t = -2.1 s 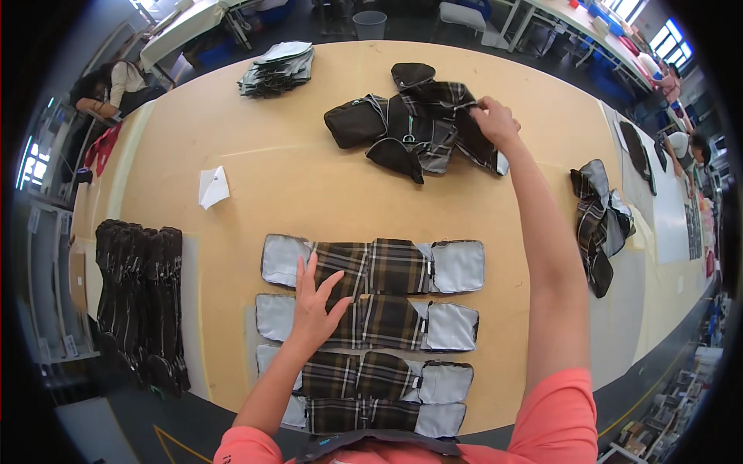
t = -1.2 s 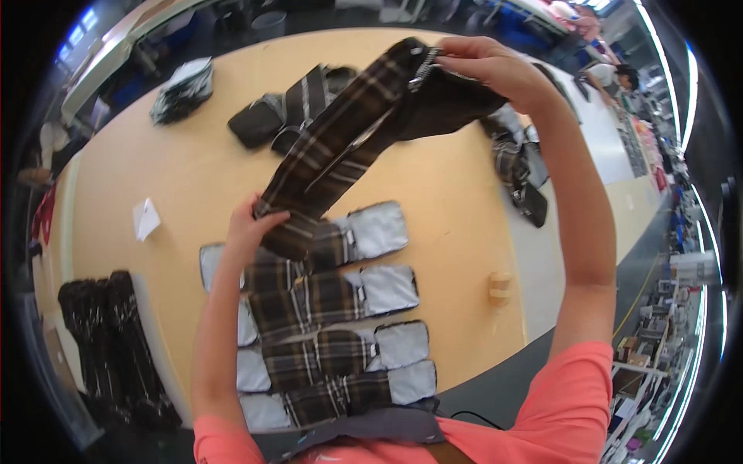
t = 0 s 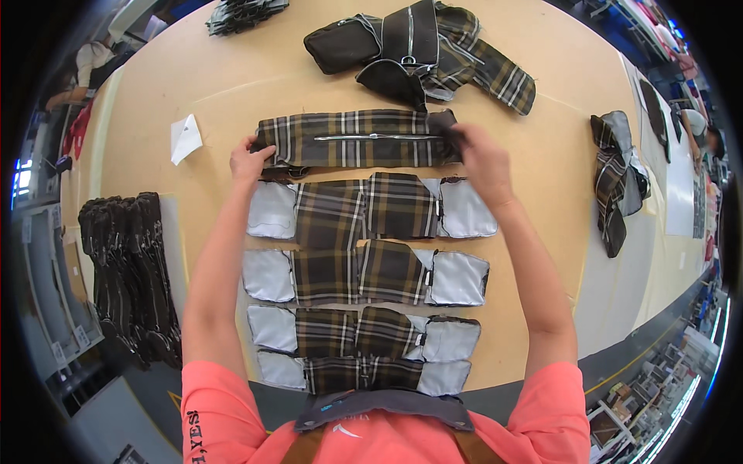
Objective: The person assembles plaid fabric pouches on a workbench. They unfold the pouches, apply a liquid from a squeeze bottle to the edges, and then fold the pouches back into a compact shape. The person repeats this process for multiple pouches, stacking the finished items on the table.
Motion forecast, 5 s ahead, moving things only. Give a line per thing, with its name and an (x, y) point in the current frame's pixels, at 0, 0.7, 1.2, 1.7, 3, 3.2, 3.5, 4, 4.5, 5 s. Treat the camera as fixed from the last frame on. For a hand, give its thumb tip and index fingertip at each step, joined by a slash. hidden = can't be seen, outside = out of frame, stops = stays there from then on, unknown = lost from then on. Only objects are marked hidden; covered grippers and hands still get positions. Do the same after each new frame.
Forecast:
plaid fabric pouch: (360, 139) (388, 135) (399, 133) (399, 134) (377, 136) stops
squeeze bottle of amber liquid: (560, 309) (560, 309) (560, 309) (560, 309) (576, 206) (544, 156) (524, 142) (501, 134) (500, 141) (496, 140)
left hand: (273, 148)/(258, 138) (298, 119)/(291, 124) (375, 150)/(361, 133) (368, 133)/(360, 125) (427, 172)/(433, 144) (428, 174)/(433, 144) (429, 172)/(430, 141) stops
right hand: (464, 142)/(461, 128) (485, 153)/(493, 154) (489, 146)/(500, 144) (473, 130)/(480, 126) (591, 223)/(584, 197) (559, 165)/(548, 150) (535, 144)/(537, 134) (503, 140)/(522, 126) (497, 151)/(522, 131) (491, 152)/(520, 128)

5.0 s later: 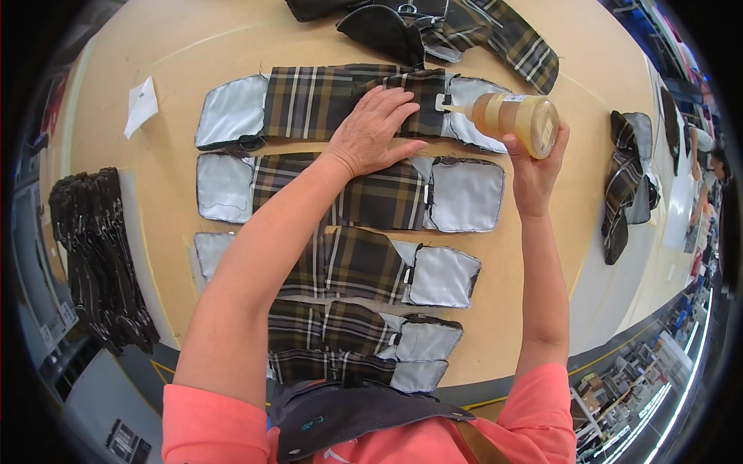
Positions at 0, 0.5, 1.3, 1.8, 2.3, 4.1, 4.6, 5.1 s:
squeeze bottle of amber liquid: (513, 119) (588, 155) (505, 219) (506, 216) (548, 266) (507, 351) (450, 360) (453, 361)
left hand: (419, 143)/(417, 104) (421, 153)/(425, 125) (395, 213)/(403, 193) (395, 212)/(403, 193) (405, 258)/(413, 245) (384, 346)/(394, 334) (361, 354)/(367, 343) (354, 357)/(359, 347)
right hand: (502, 132)/(540, 108) (614, 170)/(589, 138) (510, 228)/(528, 202) (510, 226)/(526, 202) (571, 269)/(547, 238) (532, 349)/(518, 320) (450, 362)/(476, 335) (451, 364)/(477, 334)

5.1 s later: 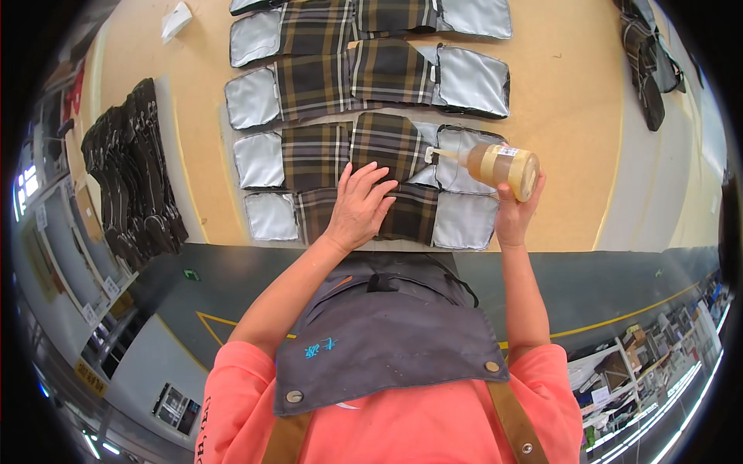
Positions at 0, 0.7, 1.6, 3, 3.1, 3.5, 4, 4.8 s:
squeeze bottle of amber liquid: (502, 168) (550, 232) (486, 242) (353, 196) (357, 197) (339, 219) (353, 207) (360, 95)
left hand: (389, 200)/(394, 184) (424, 241)/(431, 225) unknown
right hand: (501, 183)/(525, 159) (574, 251)/(560, 218) (481, 258)/(509, 231) (352, 210)/(372, 170) (356, 212)/(376, 171) (335, 244)/(357, 189) (352, 223)/(372, 179) (373, 90)/(369, 72)

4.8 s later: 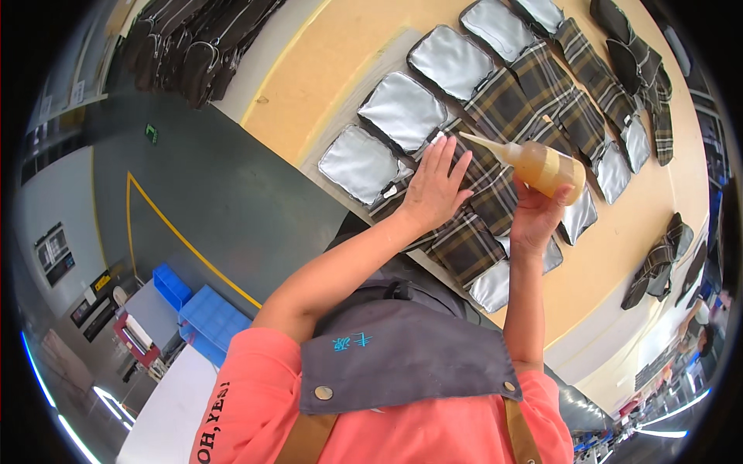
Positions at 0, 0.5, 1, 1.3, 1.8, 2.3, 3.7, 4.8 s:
squeeze bottle of amber liquid: (547, 171) (508, 161) (509, 162) (503, 163) (590, 148) (551, 121) (621, 145) (579, 95)
left hand: (469, 192)/(468, 152) (469, 207)/(470, 169) (469, 210)/(470, 172) (469, 210)/(469, 172) (513, 135)/(506, 91) (514, 165)/(510, 125) (554, 99)/(544, 59) (548, 133)/(543, 95)
right hand: (570, 188)/(558, 160) (511, 172)/(528, 158) (510, 175)/(530, 157) (525, 172)/(518, 155) (616, 169)/(598, 142) (555, 131)/(570, 125) (641, 169)/(621, 139) (583, 102)/(599, 101)

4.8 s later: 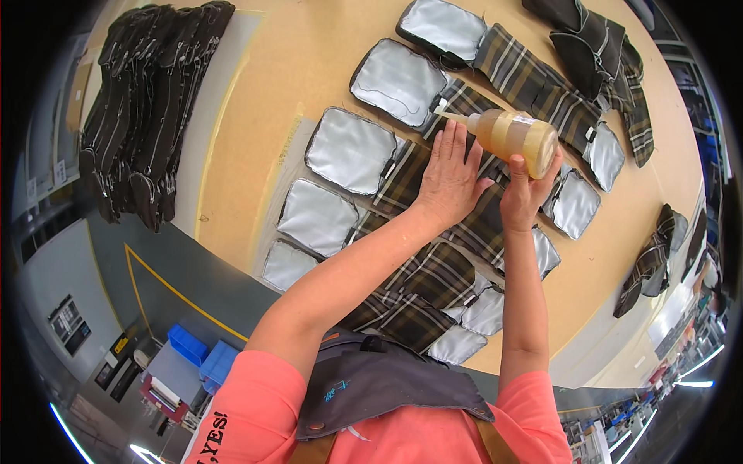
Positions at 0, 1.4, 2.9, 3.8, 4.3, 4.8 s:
plaid fabric pouch: (539, 86) (539, 86) (539, 86) (538, 94) (493, 71) (515, 78)
squeeze bottle of amber liquid: (514, 138) (613, 138) (566, 86) (568, 329) (568, 339) (568, 339)
left hand: (488, 182)/(476, 139) (520, 100)/(506, 56) (529, 123)/(517, 76) (488, 80)/(501, 64) outside (430, 1)/outside
right hand: (516, 152)/(544, 133) (635, 167)/(614, 136) (585, 96)/(572, 85) (568, 318)/(581, 330) (596, 176)/(607, 172) (522, 93)/(542, 84)

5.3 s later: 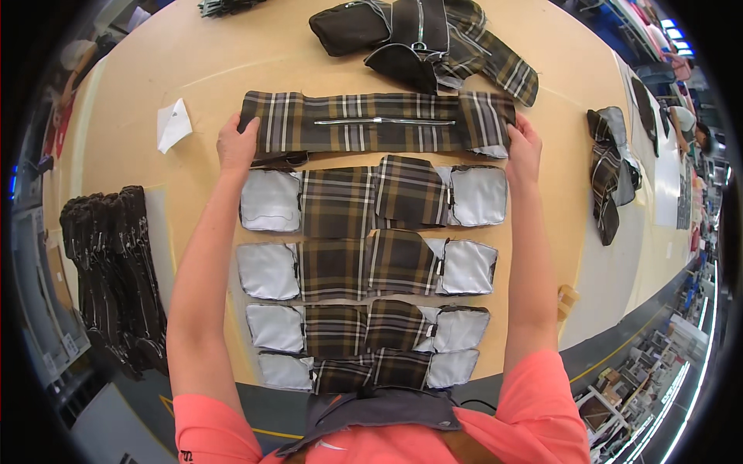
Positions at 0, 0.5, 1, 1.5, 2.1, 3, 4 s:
left hand: (255, 118)/(249, 114) (249, 116)/(242, 120) (367, 212)/(368, 193) (251, 183)/(257, 180) (287, 222)/(276, 205) (245, 261)/(246, 255) (353, 331)/(354, 317)
right hand: (509, 120)/(508, 107) (513, 122)/(519, 122) (391, 210)/(398, 198) (512, 191)/(507, 185) (479, 219)/(490, 210) (496, 248)/(493, 243) (376, 326)/(379, 320)

